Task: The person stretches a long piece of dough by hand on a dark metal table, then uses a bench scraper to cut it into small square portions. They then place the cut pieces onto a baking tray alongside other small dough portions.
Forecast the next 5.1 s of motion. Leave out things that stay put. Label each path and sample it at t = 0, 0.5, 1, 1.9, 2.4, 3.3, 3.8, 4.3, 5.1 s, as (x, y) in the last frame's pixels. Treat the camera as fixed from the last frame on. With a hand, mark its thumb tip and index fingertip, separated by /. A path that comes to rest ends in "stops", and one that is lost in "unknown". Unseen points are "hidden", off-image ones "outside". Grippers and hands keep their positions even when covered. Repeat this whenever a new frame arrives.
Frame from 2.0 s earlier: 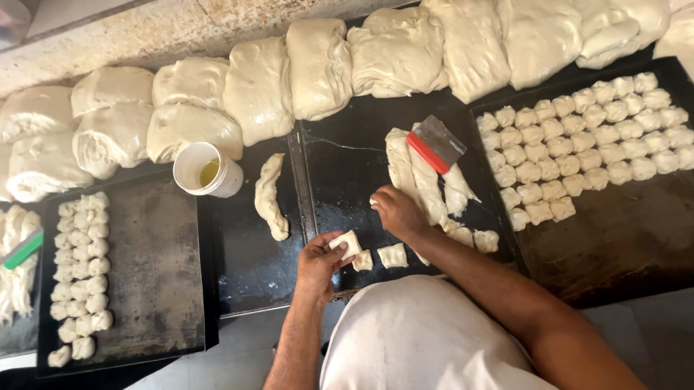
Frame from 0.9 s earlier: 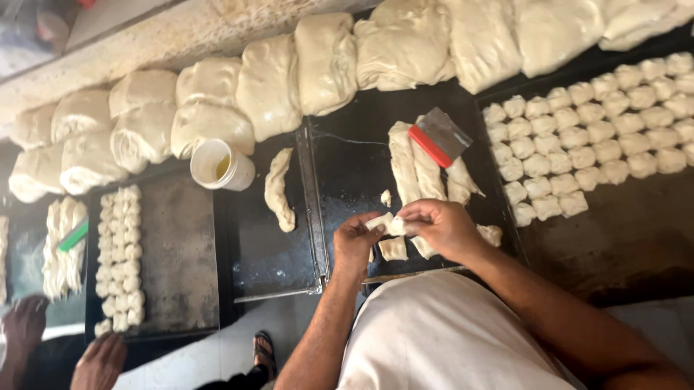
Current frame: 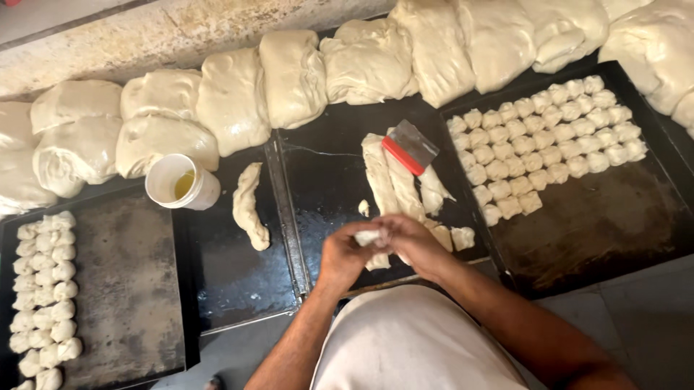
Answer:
small square dough piece: (369, 236) (382, 251) (365, 229) (384, 237) (385, 226) (458, 195) hidden hidden (560, 178)
small square dough piece: (377, 261) (377, 261) (377, 261) (377, 261) (377, 261) (338, 245) (337, 242) (337, 230) (355, 229)
left hand: (378, 242)/(376, 225) (382, 259)/(383, 243) (369, 239)/(368, 223) (386, 239)/(378, 229) (377, 239)/(381, 227) (336, 253)/(327, 245) (337, 246)/(325, 234) (336, 237)/(335, 221) (358, 227)/(358, 220)
right hand: (379, 231)/(371, 223) (446, 210)/(442, 202) (439, 210)/(436, 207) (394, 224)/(393, 216) (381, 240)/(375, 217) (446, 194)/(454, 191) unknown

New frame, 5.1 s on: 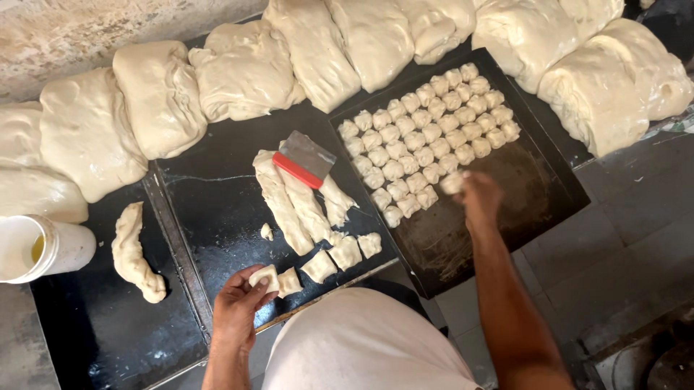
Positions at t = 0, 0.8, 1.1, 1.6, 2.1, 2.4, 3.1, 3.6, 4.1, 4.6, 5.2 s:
small square dough piece: (452, 183) (439, 199) stops
small square dough piece: (264, 278) (215, 294) (221, 298) (278, 284) (242, 291) (244, 289) (284, 282) (263, 291) (262, 279) (273, 278) (384, 215)
left hand: (264, 279)/(264, 269) (231, 293)/(226, 277) (237, 296)/(230, 281) (280, 283)/(274, 272) (255, 282)/(252, 269) (261, 282)/(256, 270) (295, 277)/(297, 258) (273, 273)/(280, 258) (276, 284)/(268, 264) (273, 271)/(278, 255) (247, 280)/(249, 271)
right hand: (477, 176)/(478, 174) (274, 249)/(261, 239) (308, 244)/(303, 236) (344, 224)/(338, 219) (345, 228)/(339, 228) (299, 271)/(285, 263) (299, 291)/(294, 275) (282, 300)/(275, 289) (289, 267)/(282, 262) (291, 287)/(283, 279) (388, 217)/(396, 201)

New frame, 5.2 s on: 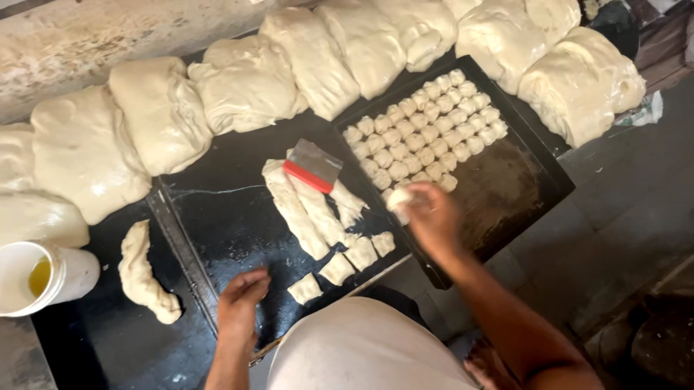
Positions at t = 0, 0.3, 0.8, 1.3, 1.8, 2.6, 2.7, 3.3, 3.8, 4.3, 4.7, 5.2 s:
small square dough piece: (399, 200) (503, 147) (437, 167) hidden hidden hidden hidden hidden hidden hidden hidden hidden
small square dough piece: (305, 288) (305, 288) (301, 290) (284, 277) (296, 271) (287, 268) (289, 266) (309, 259) (323, 259) (514, 134) hidden hidden
left hand: (264, 283)/(265, 274) (281, 291)/(271, 288) (302, 289)/(293, 287) (291, 284)/(286, 267) (308, 271)/(307, 259) (292, 279)/(285, 256) (298, 288)/(287, 251) (313, 269)/(308, 249) (305, 269)/(312, 261) (276, 271)/(278, 265) (292, 271)/(292, 262) (284, 283)/(283, 275)
right hand: (400, 204)/(405, 188) (507, 145)/(513, 142) (440, 172)/(439, 169) (288, 284)/(286, 270) (310, 261)/(298, 252) (363, 228)/(358, 231) (348, 221)/(349, 219) (328, 282)/(317, 267) (326, 270)/(320, 249) (522, 135)/(529, 128) (514, 137)/(514, 147) (328, 277)/(328, 265)

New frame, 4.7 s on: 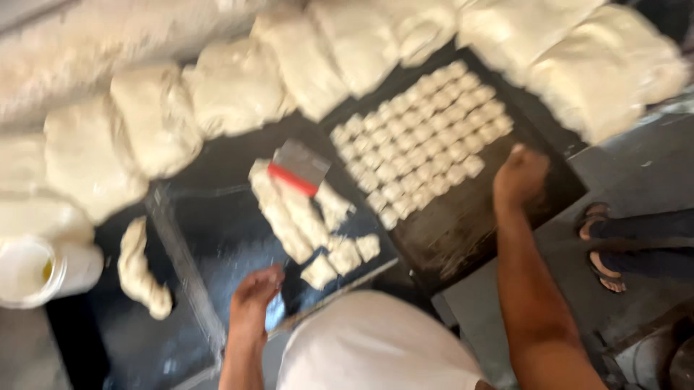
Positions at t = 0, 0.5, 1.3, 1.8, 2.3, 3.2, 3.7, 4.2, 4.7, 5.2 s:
small square dough piece: (319, 272) (314, 280) (291, 290) (287, 281) (294, 287) (290, 281) (278, 280) (328, 251) (517, 135) (486, 165)
left hand: (273, 279)/(276, 269) (265, 291)/(266, 282) (292, 295)/(287, 283) (284, 290)/(280, 274) (272, 311)/(266, 295) (283, 299)/(263, 268) (262, 287)/(276, 266) (265, 289)/(271, 276) (266, 293)/(270, 284) (267, 287)/(273, 277)
right hand: (512, 144)/(512, 154) (310, 286)/(310, 274) (296, 303)/(292, 291) (288, 280)/(281, 269) (280, 303)/(281, 296) (284, 277)/(291, 275) (271, 306)/(258, 297) (326, 265)/(324, 239) (524, 129)/(524, 132) (358, 244)/(352, 236)

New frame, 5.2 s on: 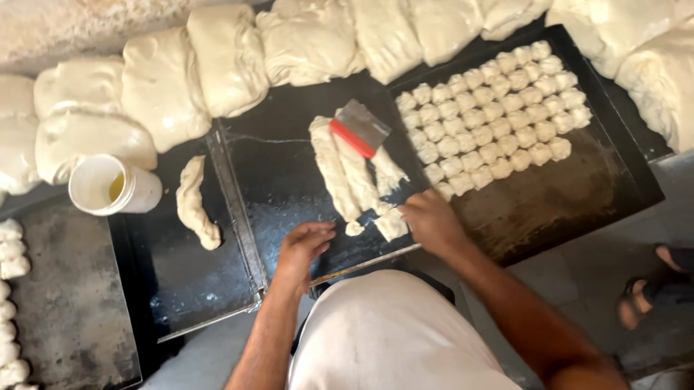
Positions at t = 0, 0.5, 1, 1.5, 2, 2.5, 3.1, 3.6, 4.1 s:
small square dough piece: (390, 224) (354, 251) (375, 244) (353, 245) (337, 244) (351, 232) (334, 251) (287, 250) (332, 245)
curled dough scrap: hidden hidden hidden hidden hidden hidden hidden (440, 310) (330, 211)
left hand: (323, 232)/(329, 225) (344, 257)/(344, 237) (371, 247)/(363, 237) (350, 249)/(351, 237) (339, 240)/(340, 225) (349, 238)/(345, 218) (322, 261)/(324, 242) (290, 249)/(292, 243) (331, 254)/(310, 221)
right hand: (416, 211)/(411, 202) (371, 247)/(370, 239) (377, 228)/(379, 225) (353, 239)/(355, 225) (351, 253)/(347, 243) (359, 227)/(352, 212) (341, 248)/(339, 241) (411, 255)/(413, 272) (333, 230)/(336, 230)

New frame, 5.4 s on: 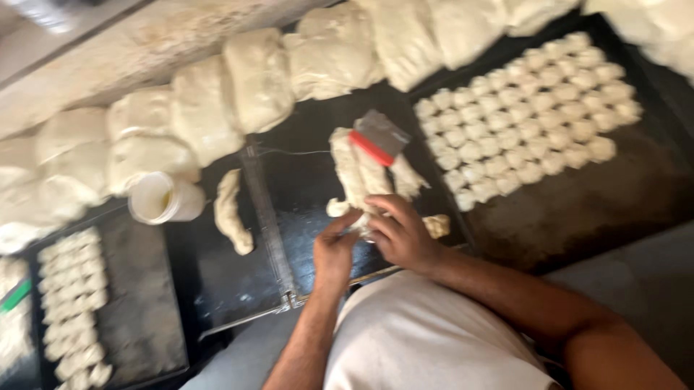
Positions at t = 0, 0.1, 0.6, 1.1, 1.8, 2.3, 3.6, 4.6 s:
small square dough piece: (364, 223) (368, 221) (573, 167) (635, 121) (617, 142) stops
small square dough piece: (436, 225) (436, 225) (436, 225) (436, 225) (383, 236) (350, 243) (347, 246) (355, 240)
left hand: (355, 234)/(361, 218) (354, 239)/(364, 229) (313, 240)/(319, 236) (328, 245)/(332, 241) (333, 243)/(338, 234) (341, 247)/(342, 234) (335, 251)/(342, 234) (356, 248)/(355, 234)
right hand: (369, 237)/(367, 221) (370, 234)/(368, 214) (563, 175)/(578, 158) (681, 112)/(684, 109) (435, 233)/(431, 217) (382, 225)/(383, 209) (340, 257)/(334, 251) (417, 215)/(414, 215)

